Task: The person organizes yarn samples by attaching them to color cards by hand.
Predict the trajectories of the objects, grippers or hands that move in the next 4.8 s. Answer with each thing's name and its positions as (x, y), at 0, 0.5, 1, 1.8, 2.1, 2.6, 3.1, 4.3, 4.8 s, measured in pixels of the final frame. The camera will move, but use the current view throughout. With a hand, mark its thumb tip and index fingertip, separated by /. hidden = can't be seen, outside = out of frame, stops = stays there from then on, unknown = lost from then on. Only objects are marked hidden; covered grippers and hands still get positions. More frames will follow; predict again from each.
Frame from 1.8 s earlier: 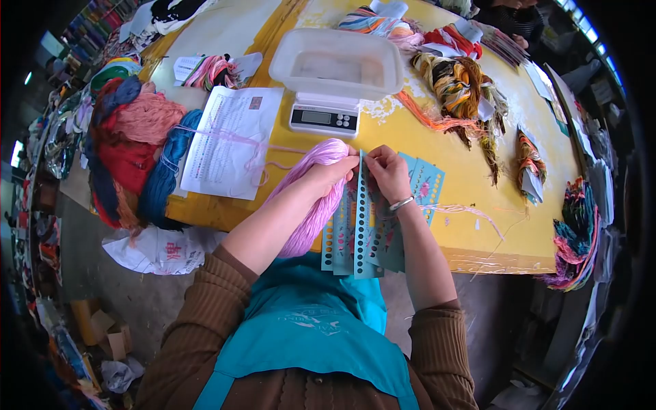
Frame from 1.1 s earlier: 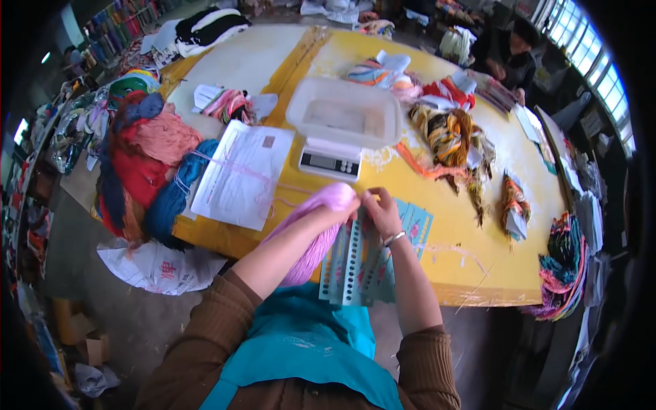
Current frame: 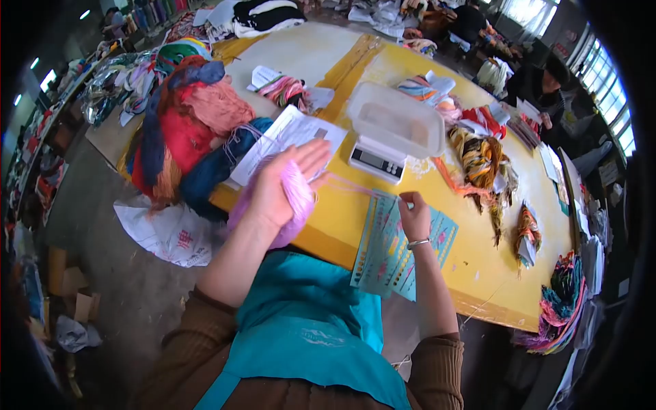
pink yarn skein: (287, 200) (317, 225) (312, 221) (239, 211) (358, 218) (383, 231) (388, 230) (370, 231) (369, 236)
teal perforated color card: (385, 244) (384, 261) stops
teal perforated color card: (430, 225) (430, 225) (430, 225) (430, 225) (430, 225) (430, 225) (403, 257) (403, 257) (401, 263)
left hand: (289, 144)/(318, 140) (351, 211)/(377, 207) (348, 213)/(363, 208) (173, 137)/(183, 119) (382, 180)/(395, 184) (436, 219)/(430, 222) (434, 205)/(431, 207) (411, 209)/(408, 214) (424, 211)/(414, 223)
right hand: (400, 202)/(401, 195) (362, 226)/(358, 221) (372, 218)/(368, 221) (593, 284)/(594, 278) (499, 235)/(502, 221) (437, 227)/(438, 223) (436, 210)/(436, 212) (420, 214)/(422, 215) (424, 208)/(423, 209)

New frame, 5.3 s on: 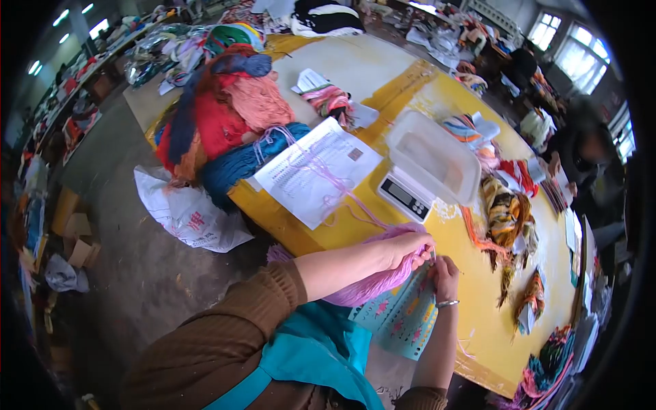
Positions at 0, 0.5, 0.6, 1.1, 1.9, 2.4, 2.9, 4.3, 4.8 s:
pink yarn skein: (369, 275) (256, 188) (255, 191) (324, 244) (347, 249) (341, 251) (329, 246) (386, 274) (388, 270)
teal perforated color card: (402, 305) (407, 297) (407, 297) (412, 301) (424, 311) stops
left hand: (434, 244)/(427, 248) (282, 130)/(291, 132) (288, 142)/(297, 140) (384, 245)/(403, 242) (387, 240)/(408, 242) (368, 223)/(372, 238) (321, 155)/(365, 145) (435, 272)/(438, 266) (437, 270)/(435, 271)
right hand: (439, 258)/(432, 263) (433, 260)/(430, 258) (433, 260)/(430, 258) (382, 251)/(378, 254) (391, 252)/(388, 250) (478, 287)/(474, 283) (570, 340)/(579, 328) (444, 274)/(444, 274) (442, 273)/(442, 272)

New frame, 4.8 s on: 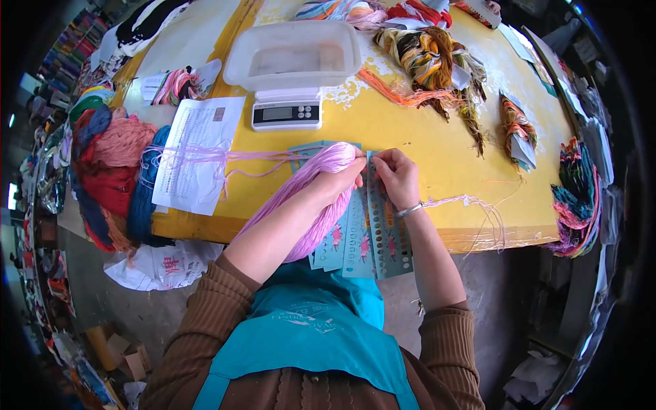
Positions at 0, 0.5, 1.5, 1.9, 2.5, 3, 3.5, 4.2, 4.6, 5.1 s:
pink yarn skein: (313, 197) (316, 198) (146, 212) (154, 255) (184, 288) (149, 296) (179, 283) (231, 283) (230, 308) (443, 304)
teal perforated color card: (387, 220) (386, 225) (368, 189) (343, 181) stops
left hand: (368, 161)/(367, 163) (367, 160)/(367, 173) (81, 178)/(89, 163) (122, 277)/(79, 233) (133, 306)/(140, 305) (90, 338)/(97, 314) (166, 342)/(168, 307) (195, 321)/(195, 313) (195, 369)/(197, 366) (424, 329)/(466, 254)
right hand: (375, 160)/(376, 159) (370, 153)/(374, 152) (387, 146)/(386, 145) (226, 230)/(224, 159) (140, 318)/(126, 313) (167, 290)/(159, 280) (164, 274)/(155, 269) (219, 272)/(220, 272) (241, 365)/(228, 309) (474, 386)/(484, 325)

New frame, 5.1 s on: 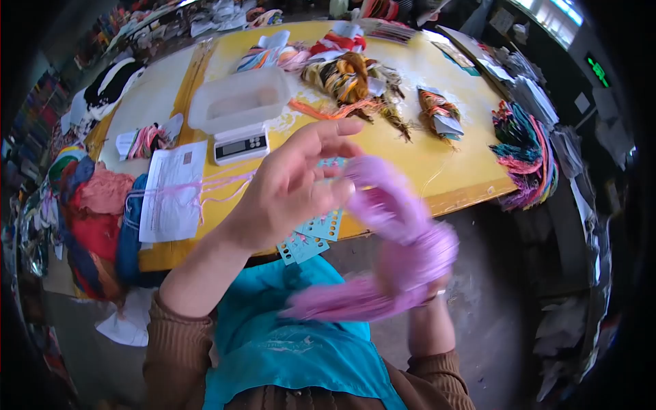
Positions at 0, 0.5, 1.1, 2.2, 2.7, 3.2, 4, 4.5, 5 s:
pink yarn skein: (405, 251) (442, 165) stops
teal perforated color card: (247, 233) (247, 233) (309, 162) (295, 188) (291, 194) (281, 195) hidden hidden hidden
teal perforated color card: (326, 195) (326, 195) (265, 158) (249, 199) (263, 207) (255, 211) (239, 198) (246, 207) (242, 205)
left hand: (335, 179)/(346, 137) (261, 210)/(259, 198) (284, 210)/(285, 216) (253, 260)/(269, 241) (267, 245)/(265, 221) (270, 244)/(276, 224) (266, 246)/(276, 228) (272, 245)/(269, 220) (262, 242)/(260, 217)
right hand: (440, 259)/(411, 203) (350, 188)/(354, 160) (303, 224)/(299, 196) (305, 249)/(296, 228) (322, 250)/(309, 226) (312, 253)/(305, 229) (318, 231)/(298, 211) (302, 254)/(293, 233) (286, 262)/(284, 236)

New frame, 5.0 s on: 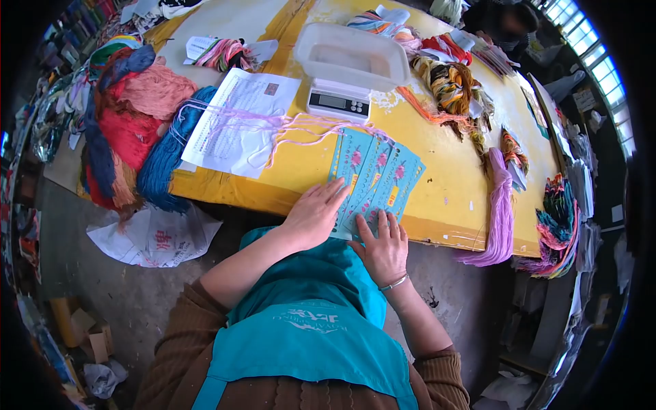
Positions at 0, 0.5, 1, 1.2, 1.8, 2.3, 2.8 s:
teal perforated color card: (393, 187) (398, 186) (392, 190) (401, 185) (414, 168) (388, 187) (386, 194)
left hand: (337, 214)/(346, 189) (348, 230)/(347, 195) (343, 236)/(347, 201) (344, 236)/(348, 201) (342, 238)/(353, 208) stops
right hand: (352, 243)/(363, 217) (357, 238)/(367, 216) (383, 241)/(387, 221) (405, 238)/(405, 217) (423, 219)/(424, 199) (385, 234)/(386, 212) (377, 254)/(386, 227)

